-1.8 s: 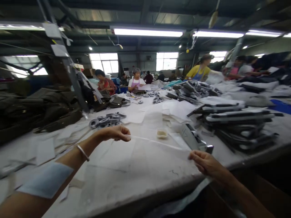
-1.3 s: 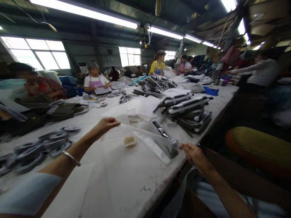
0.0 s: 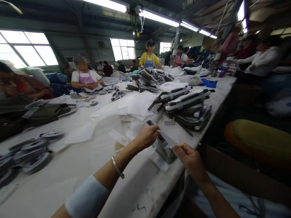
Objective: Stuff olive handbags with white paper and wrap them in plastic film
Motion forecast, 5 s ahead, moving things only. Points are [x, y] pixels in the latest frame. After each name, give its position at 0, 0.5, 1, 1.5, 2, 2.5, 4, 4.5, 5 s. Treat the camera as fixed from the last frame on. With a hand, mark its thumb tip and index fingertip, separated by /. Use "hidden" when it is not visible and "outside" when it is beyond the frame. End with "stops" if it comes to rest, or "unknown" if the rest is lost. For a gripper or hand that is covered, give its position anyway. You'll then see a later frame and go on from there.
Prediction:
translucent white film strip: [167, 139] [169, 142] [170, 144] [170, 143] [167, 145] [157, 146] [109, 163] [62, 169] [112, 151]
left hand: [160, 134]/[161, 135] [164, 130]/[164, 129] [165, 130]/[164, 131] [158, 137]/[162, 138] [157, 120]/[156, 120] [136, 123]/[132, 128] unknown
right hand: [174, 145]/[175, 153] [177, 147]/[178, 155] [173, 150]/[175, 158] [176, 146]/[174, 150] [175, 164]/[175, 166] [185, 157]/[179, 157] [174, 206]/[178, 202] [178, 192]/[181, 194] [170, 164]/[170, 170]

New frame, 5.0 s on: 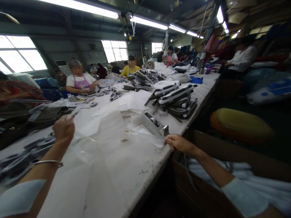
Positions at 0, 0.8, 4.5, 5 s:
translucent white film strip: [119, 136] [160, 122] [113, 132] [110, 144]
right hand: [163, 139]/[165, 145] [167, 128]/[167, 134] unknown

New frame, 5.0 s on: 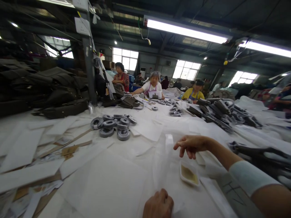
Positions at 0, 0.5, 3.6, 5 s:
translucent white film strip: [165, 163] [156, 180] hidden hidden
olive handbag: hidden hidden [137, 109] outside
left hand: [164, 203]/[169, 203] [176, 206]/[175, 207] [140, 160]/[158, 169] outside
right hand: [177, 146]/[176, 148] [151, 165]/[148, 157] [142, 82]/[144, 86] outside

